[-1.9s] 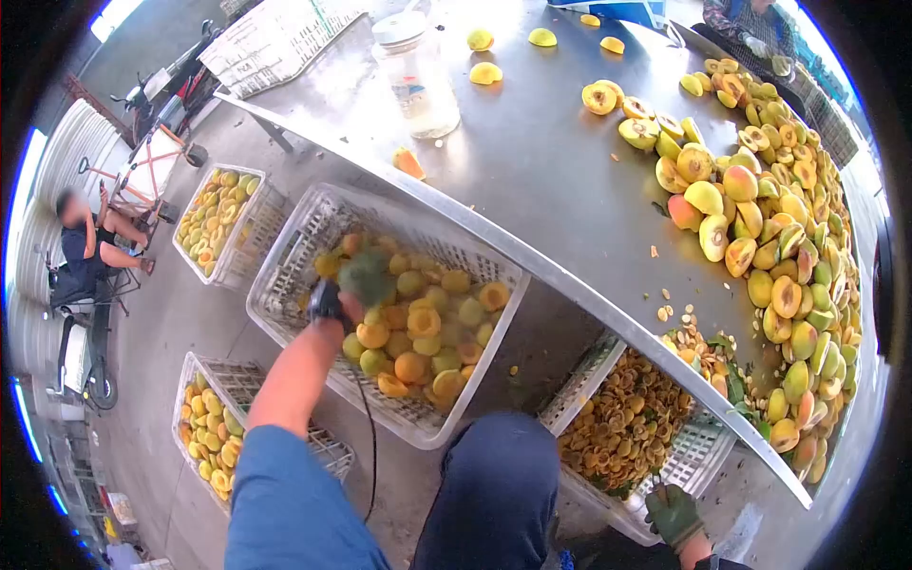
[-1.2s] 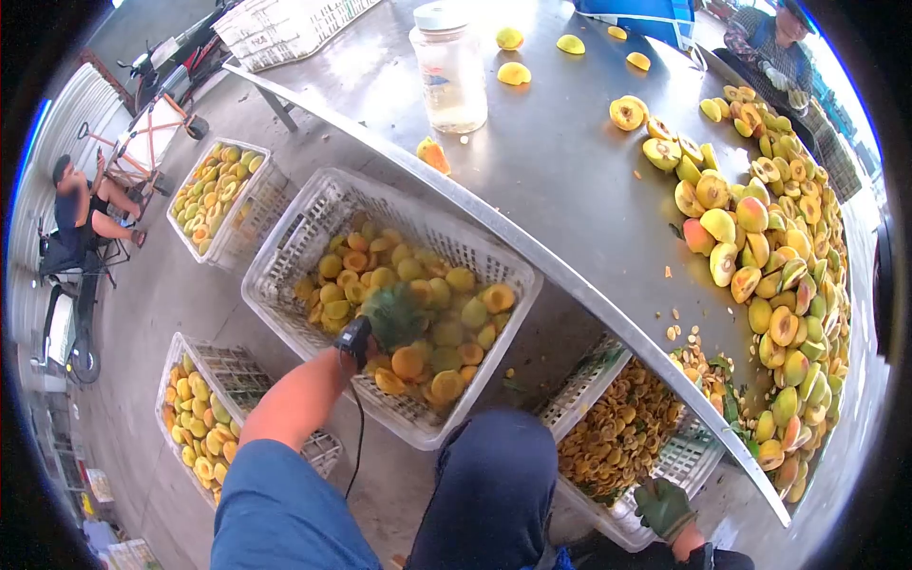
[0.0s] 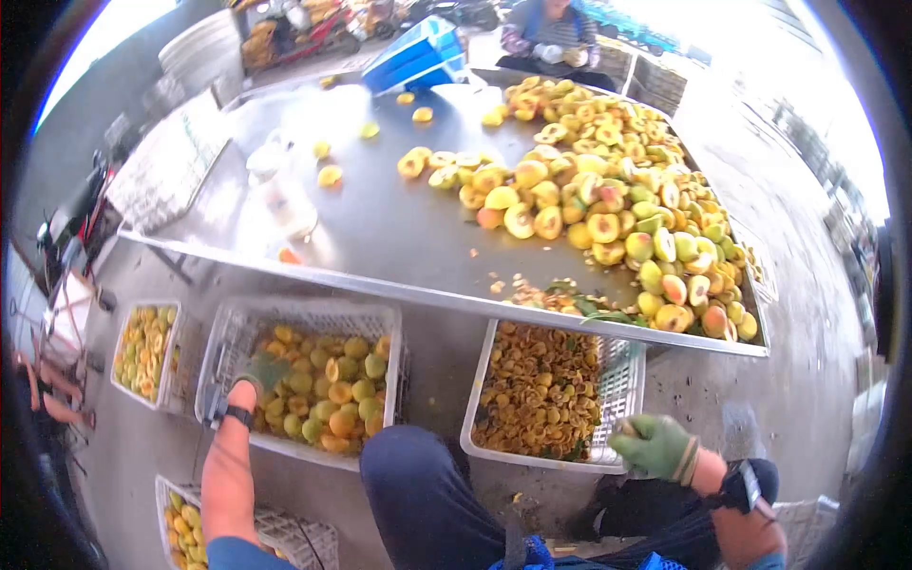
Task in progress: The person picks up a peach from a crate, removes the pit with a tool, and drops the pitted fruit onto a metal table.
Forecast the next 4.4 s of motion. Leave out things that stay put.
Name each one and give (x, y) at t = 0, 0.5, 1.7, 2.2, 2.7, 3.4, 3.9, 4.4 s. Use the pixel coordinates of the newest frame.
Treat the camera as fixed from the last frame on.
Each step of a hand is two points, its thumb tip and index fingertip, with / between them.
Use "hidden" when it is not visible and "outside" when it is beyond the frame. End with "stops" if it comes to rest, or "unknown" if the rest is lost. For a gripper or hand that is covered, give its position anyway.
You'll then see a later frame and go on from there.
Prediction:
metal pitting tool: (627, 429) (672, 332) (658, 295) (630, 311) (621, 332) (638, 341) (658, 351) (676, 399)
pale yellow peach half: (519, 221) (519, 221) (611, 292) (607, 306) (615, 308) (629, 319) (629, 334) (642, 375)
left hand: (291, 364)/(286, 354) (532, 219)/(520, 204) (620, 261)/(621, 265) (623, 277)/(622, 277) (639, 284)/(631, 283) (649, 302)/(642, 290) (648, 323)/(649, 303) (671, 366)/(665, 347)
right hand: (614, 443)/(619, 452) (677, 310)/(639, 330) (655, 299)/(639, 327) (631, 323)/(631, 324) (631, 338)/(628, 333) (638, 367)/(623, 368) (655, 372)/(643, 385) (671, 428)/(658, 438)

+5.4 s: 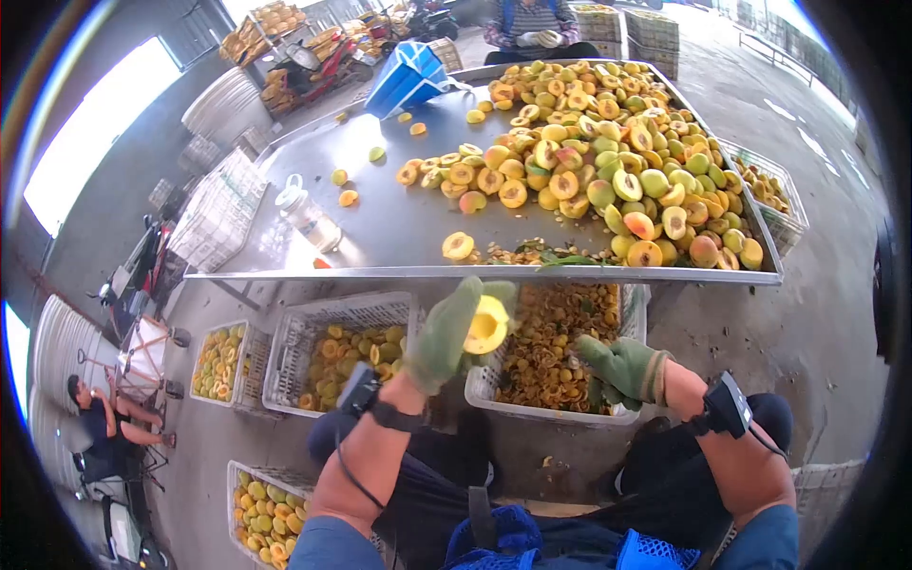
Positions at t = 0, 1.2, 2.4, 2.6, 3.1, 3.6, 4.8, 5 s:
metal pitting tool: (580, 351) (576, 255) (568, 276) (566, 278) (558, 279) (565, 280) (591, 264) (588, 320)
yellow-orange peach half: (457, 247) (542, 248) (566, 252) (564, 253) (551, 258) (554, 259) (533, 260) (507, 275)
left hand: (473, 282)/(507, 296) (544, 244)/(551, 226) (561, 224)/(570, 232) (557, 227)/(565, 233) (540, 235)/(551, 235) (545, 244)/(547, 236) (516, 231)/(537, 227) (476, 245)/(507, 243)
right hand: (580, 341)/(602, 398) (566, 266)/(554, 279) (563, 290)/(573, 281) (561, 292)/(571, 284) (553, 287)/(563, 282) (560, 294)/(555, 305) (590, 284)/(593, 317) (579, 298)/(586, 362)

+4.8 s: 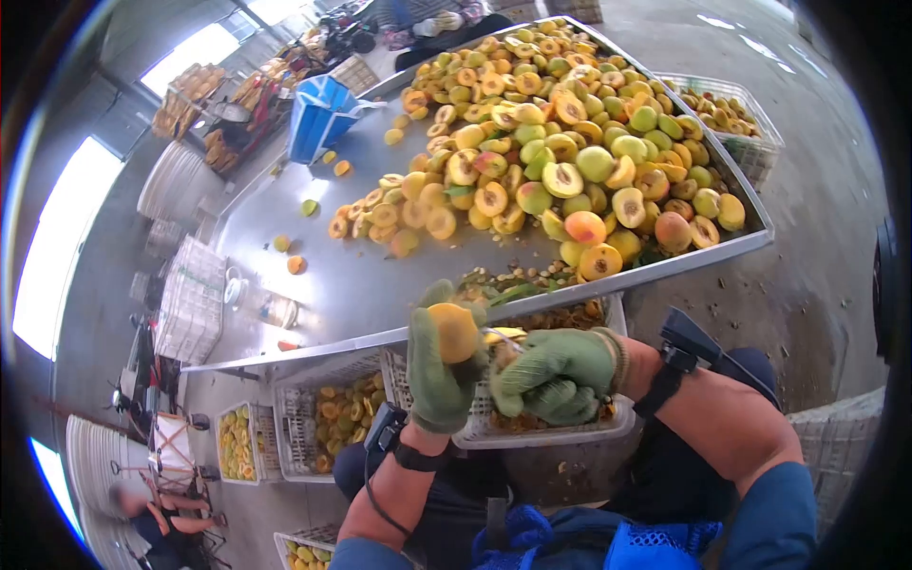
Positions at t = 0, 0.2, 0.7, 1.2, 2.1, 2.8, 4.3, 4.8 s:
metal pitting tool: (503, 346) (517, 403) (516, 423) (541, 311) (498, 304) (503, 312) (522, 338) (512, 398)
yellow-orange peach half: (452, 332) (431, 351) hidden hidden hidden hidden hidden hidden
golden peach half: (440, 222) (440, 222) (440, 222) (455, 229) (485, 286) (490, 291) (506, 317) (429, 346)
left hand: (415, 317)/(447, 292) (384, 337)/(422, 315) (358, 312)/(352, 313) (463, 229)/(461, 225) (472, 273)/(486, 268) (469, 281)/(479, 265) (498, 326)/(508, 291) (392, 322)/(441, 314)
right hand: (502, 376)/(517, 408) (501, 382)/(524, 446) (501, 451)/(525, 463) (516, 320)/(525, 344) (485, 317)/(489, 323) (484, 327)/(494, 343) (520, 369)/(548, 399) (506, 412)/(541, 456)

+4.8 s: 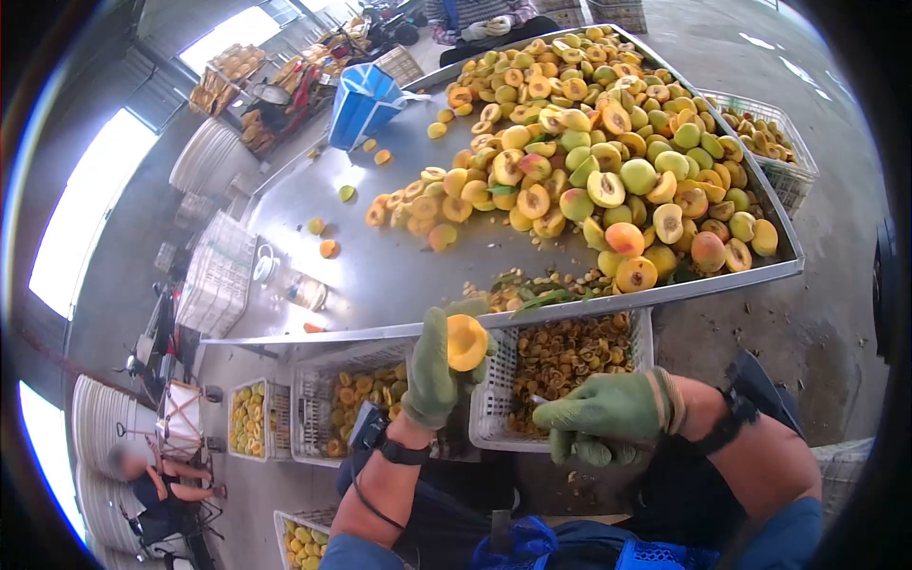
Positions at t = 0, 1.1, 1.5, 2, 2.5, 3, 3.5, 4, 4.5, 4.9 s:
metal pitting tool: (543, 402) (601, 291) (558, 310) (557, 317) (555, 326) (553, 335) (556, 331) (545, 374) (566, 421) (620, 365)
yellow peach half: (594, 235) (547, 266) (541, 303) (543, 308) (544, 308) (546, 316) (540, 313) (512, 356) hidden hidden
left hand: (430, 314)/(479, 311) (525, 245)/(556, 254) (518, 276)/(549, 274) (536, 294)/(548, 291) (541, 292)/(552, 294) (544, 301)/(554, 290) (541, 312)/(554, 284) (480, 335)/(525, 320) (397, 381)/(387, 363) (582, 251)/(570, 222)
right hand: (536, 415)/(563, 462) (589, 304)/(599, 316) (550, 326)/(560, 322) (543, 341)/(556, 331) (548, 345)/(554, 329) (545, 360)/(556, 369) (545, 352)/(562, 372) (531, 399)/(542, 432) (579, 395)/(564, 466) (599, 375)/(597, 391)

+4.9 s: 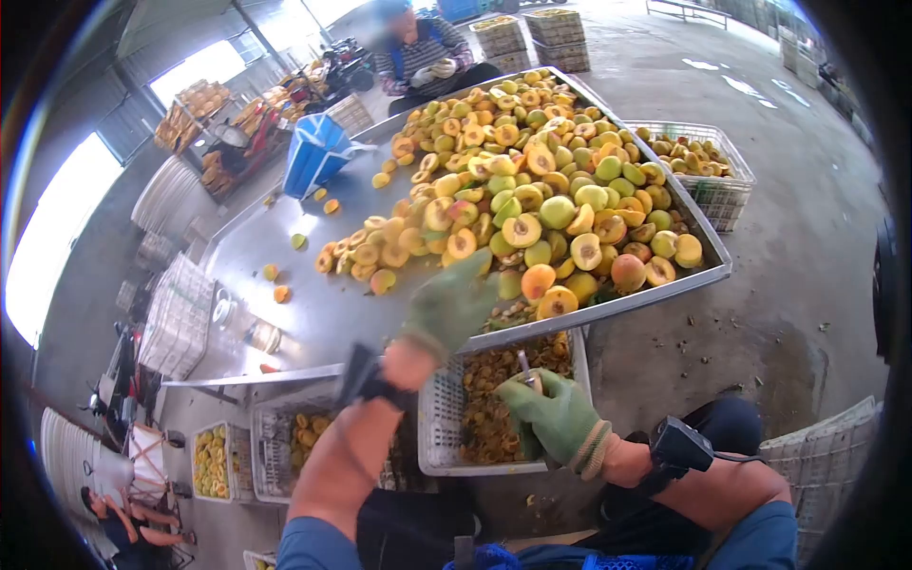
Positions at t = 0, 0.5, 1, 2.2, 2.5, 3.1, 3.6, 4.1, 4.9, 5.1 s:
metal pitting tool: (529, 376) (529, 310) (490, 325) (476, 348) (472, 356) (476, 356) (460, 375) (478, 458) (457, 334) (450, 332)
red-orange peach half: (539, 282) (476, 289) (460, 310) (456, 332) (457, 336) (462, 345) (433, 353) (316, 459) hidden hidden
red and green peach half: (383, 281) (383, 281) (383, 281) (383, 281) (383, 281) (383, 281) (383, 281) (383, 281) (389, 291) (427, 318)
left hand: (494, 283)/(484, 259) (484, 301)/(489, 278) (432, 298)/(461, 286) (447, 315)/(460, 303) (452, 325)/(454, 308) (458, 339)/(465, 314) (394, 327)/(438, 318) (313, 404)/(296, 392) (384, 281)/(393, 266) (412, 311)/(419, 287)
right hand: (507, 386)/(512, 402) (514, 317)/(519, 339) (478, 335)/(492, 332) (469, 365)/(480, 360) (463, 373)/(470, 377) (472, 386)/(481, 400) (458, 404)/(471, 422) (458, 485)/(478, 490) (449, 347)/(468, 350) (440, 344)/(454, 343)

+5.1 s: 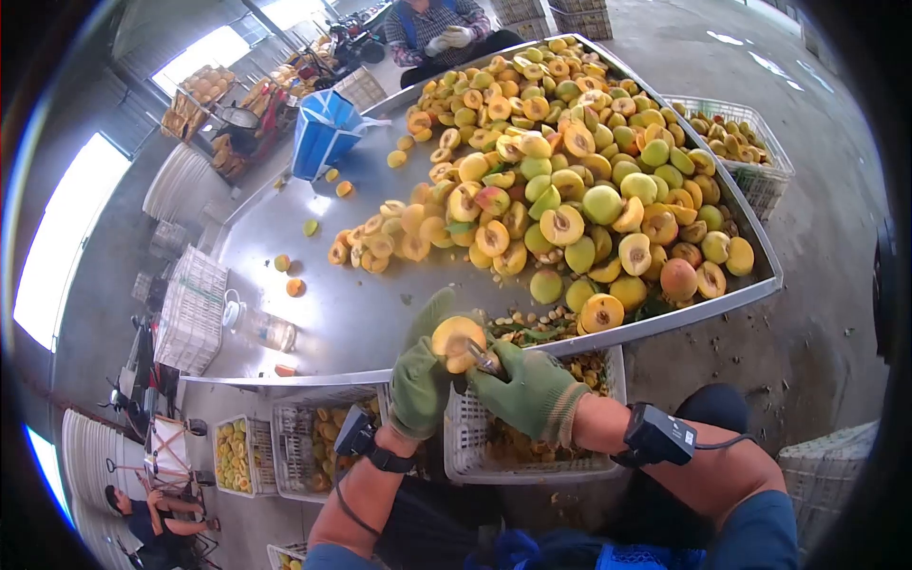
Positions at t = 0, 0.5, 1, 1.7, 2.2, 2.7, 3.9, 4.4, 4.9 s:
metal pitting tool: (484, 359) (483, 364) (484, 381) (482, 388) (488, 396) (495, 415) (515, 500) (515, 434) (467, 356)
red and green peach half: (457, 343) (466, 355) (477, 359) (470, 367) (480, 378) (477, 398) (345, 476) hidden hidden
orange-yellow peach half: hidden hidden hidden hidden hidden hidden hidden (352, 245) (454, 337)
left hand: (440, 343)/(447, 303) (437, 339)/(472, 325) (458, 343)/(473, 330) (458, 371)/(462, 340) (469, 378)/(479, 352) (470, 403)/(490, 359) (348, 458)/(337, 438) (392, 240)/(374, 222) (430, 317)/(449, 308)
right hand: (474, 377)/(488, 369) (478, 387)/(489, 374) (476, 392)/(493, 381) (472, 408)/(477, 401) (481, 421)/(483, 420) (483, 451)/(495, 456) (493, 524)/(512, 535) (499, 459)/(500, 442) (452, 380)/(459, 386)

